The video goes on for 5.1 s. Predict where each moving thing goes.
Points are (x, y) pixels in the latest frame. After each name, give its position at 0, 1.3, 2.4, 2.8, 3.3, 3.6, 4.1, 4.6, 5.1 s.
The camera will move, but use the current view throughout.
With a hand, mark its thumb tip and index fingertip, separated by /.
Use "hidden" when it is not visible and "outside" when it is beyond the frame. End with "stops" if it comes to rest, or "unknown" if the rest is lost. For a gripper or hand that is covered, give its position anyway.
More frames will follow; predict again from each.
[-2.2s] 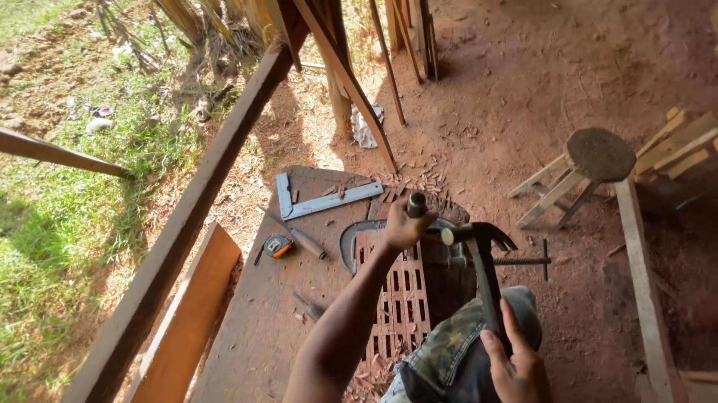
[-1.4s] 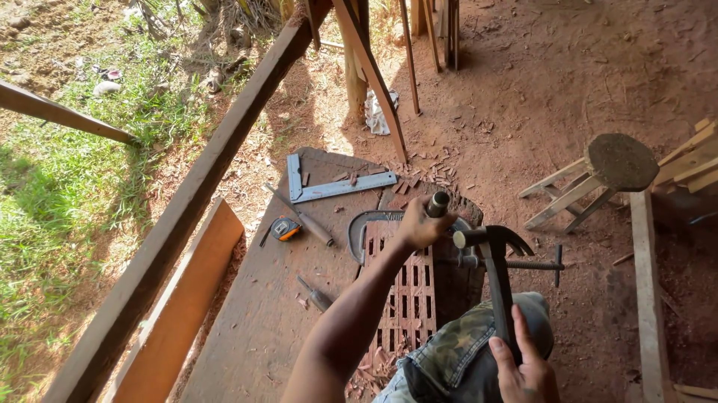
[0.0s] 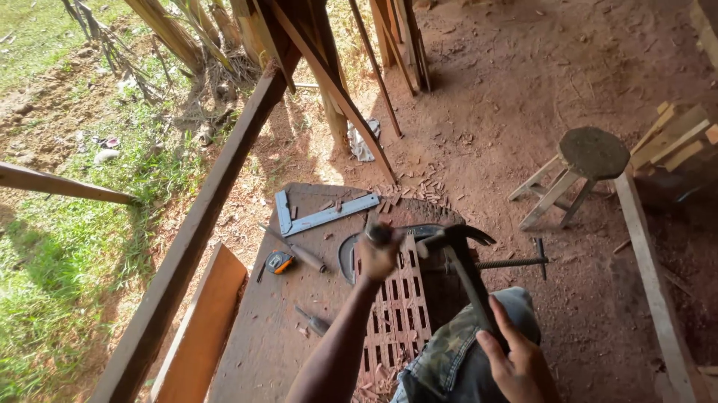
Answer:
claw hammer: (471, 278) (486, 276) (489, 270) (482, 270) (479, 272) (475, 269) (418, 251) (501, 220) (484, 277)
wide chisel with black handle: (379, 241) (381, 230) (374, 228) (378, 231) (382, 231) (387, 228) (393, 230) (399, 233) (371, 216)
left hand: (403, 232)/(398, 231) (397, 222)/(393, 224) (392, 217)/(387, 225) (396, 221)/(390, 228) (400, 222)/(393, 227) (405, 217)/(397, 223) (404, 224)/(402, 214) (416, 225)/(406, 232) (390, 208)/(385, 216)
right hand: (477, 330)/(489, 293) (494, 336)/(509, 301) (499, 331)/(511, 300) (493, 329)/(504, 298) (488, 329)/(500, 296) (485, 327)/(496, 292) (447, 303)/(453, 261) (466, 290)/(479, 251) (490, 335)/(505, 302)

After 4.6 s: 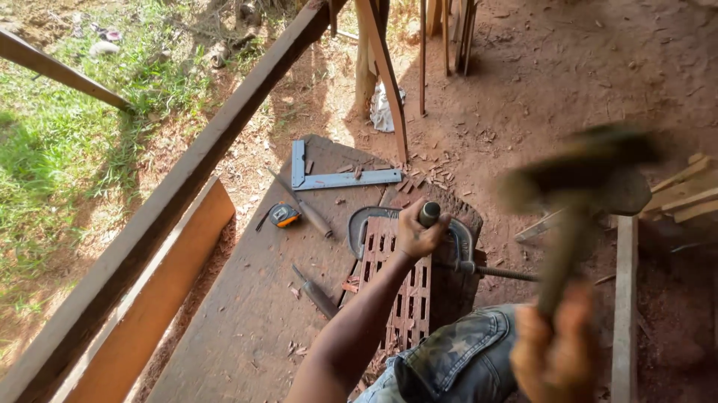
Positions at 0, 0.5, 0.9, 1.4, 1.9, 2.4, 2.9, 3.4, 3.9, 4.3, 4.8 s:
claw hammer: (568, 235) (500, 282) (509, 276) (507, 277) (506, 274) (485, 189) (605, 184) (490, 280) (500, 272) (500, 276) (540, 257)
wide chisel with black handle: (427, 218) (403, 195) (414, 184) (416, 186) (415, 192) (417, 196) (421, 203) (390, 213) (412, 211) (410, 222) (417, 222)
left hand: (449, 215)/(434, 219) (426, 191)/(417, 198) (436, 183)/(426, 191) (438, 185)/(427, 191) (437, 190)/(425, 197) (438, 192)/(426, 198) (440, 199)/(430, 204) (412, 207)/(405, 209) (432, 210)/(422, 214) (430, 220)/(421, 223) (437, 222)/(426, 224)
right hand: (510, 296)/(530, 260) (494, 339)/(514, 310) (501, 334)/(524, 309) (499, 335)/(523, 309) (498, 336)/(520, 308) (499, 267)/(528, 219) (521, 276)/(545, 241) (488, 332)/(506, 303) (496, 329)/(515, 304) (496, 335)/(514, 305) (502, 331)/(533, 297)

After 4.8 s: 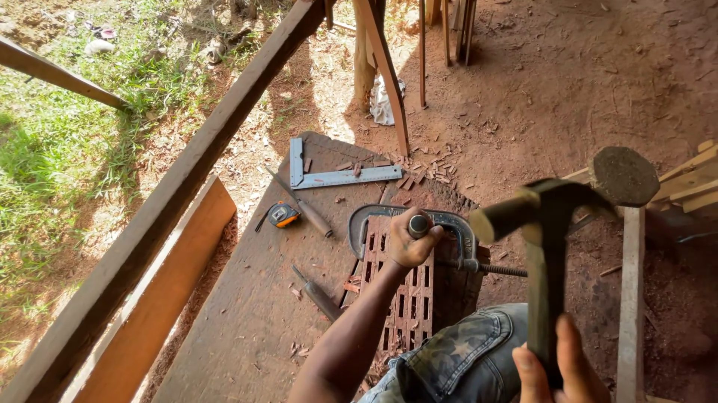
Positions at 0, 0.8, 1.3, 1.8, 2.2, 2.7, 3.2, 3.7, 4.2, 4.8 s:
claw hammer: (546, 269) (461, 258) (452, 266) (502, 288) (604, 262) (475, 277) (506, 278) (505, 279) (491, 284) (494, 283)
wide chisel with black handle: (417, 228) hidden hidden (408, 224) (421, 233) (417, 241) (301, 261) (321, 327) (300, 330) (300, 330)
narrow chisel with dark wooden handle: (317, 294) (317, 294) (317, 294) (317, 294) (317, 294) (317, 294) (317, 294) (317, 294) (325, 293) (403, 210)
left hand: (438, 229)/(428, 230) (439, 227)/(436, 224) (438, 233)/(442, 230) (430, 222)/(422, 225) (442, 232)/(429, 237) (434, 245)/(428, 243) (319, 271)/(320, 252) (326, 338)/(344, 332) (328, 299)/(331, 288) (425, 207)/(417, 206)
right hand: (507, 347)/(540, 311) (470, 326)/(486, 289) (463, 330)/(476, 289) (487, 347)/(509, 318) (549, 359)/(589, 318) (476, 336)/(491, 300) (496, 331)/(515, 301) (500, 335)/(517, 305) (488, 340)/(506, 311) (492, 345)/(508, 314)

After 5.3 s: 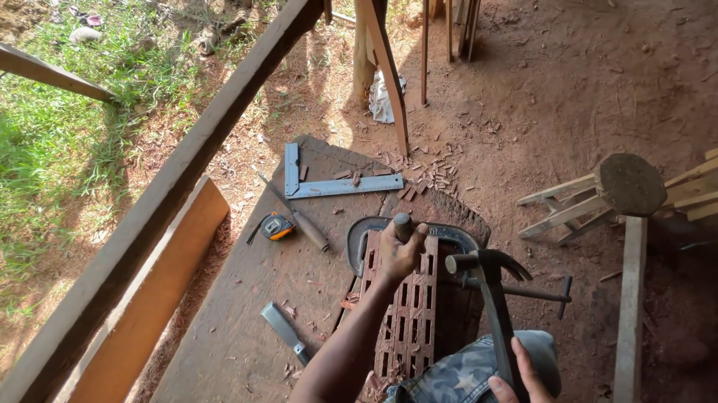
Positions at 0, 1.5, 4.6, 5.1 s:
claw hammer: (496, 305) (448, 310) hidden hidden
narrow chisel with dark wooden handle: (403, 233) (412, 296) hidden hidden
left hand: (425, 226)/(421, 226) (439, 267)/(437, 258) (472, 268)/(464, 258) (469, 274)/(462, 262)
right hand: (498, 374)/(513, 341) (465, 370)/(476, 327) unknown

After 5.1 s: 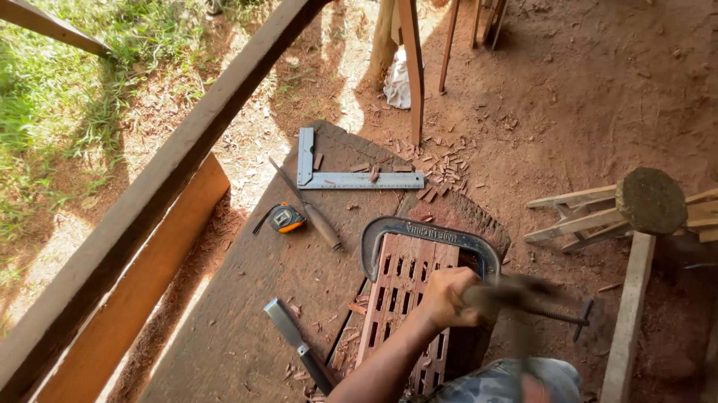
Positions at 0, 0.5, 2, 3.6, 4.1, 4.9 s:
claw hammer: hidden (513, 342) (523, 354) (458, 332) (453, 339) (517, 365)
narrow chisel with dark wooden handle: hidden (442, 315) (423, 259) hidden hidden (433, 234)
left hand: (482, 302)/(476, 288) (465, 307)/(455, 305) (448, 255)/(439, 255) (463, 287)/(456, 282) (450, 297)/(445, 295) (452, 224)/(439, 224)

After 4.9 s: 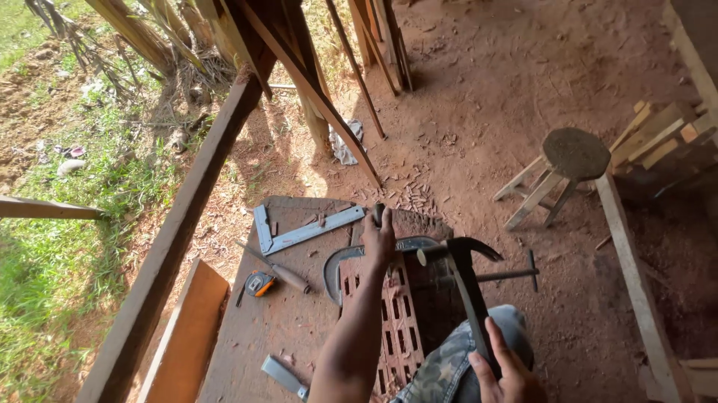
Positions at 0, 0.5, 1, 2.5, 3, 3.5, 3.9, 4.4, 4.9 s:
claw hammer: (471, 293) (462, 288) (464, 289) (444, 286) (448, 289) (450, 288) (450, 284) (442, 283) (440, 290)
narrow chisel with dark wooden handle: (378, 222) (366, 216) (382, 237) (385, 228) (364, 227) (379, 227) (380, 210) (368, 213) hidden
left hand: (388, 207)/(381, 212) (378, 206)/(380, 209) (401, 229)/(393, 235) (401, 200)/(392, 205) (381, 214)/(371, 217) (395, 215)/(386, 223) (393, 205)/(388, 208) (359, 190)/(375, 205) (399, 283)/(394, 278)
right hand: (477, 350)/(490, 315) (473, 350)/(483, 317) (475, 352)/(488, 320) (452, 346)/(466, 309) (455, 350)/(468, 314) (457, 353)/(472, 317) (458, 348)/(471, 313) (454, 352)/(464, 313) (451, 351)/(463, 315)

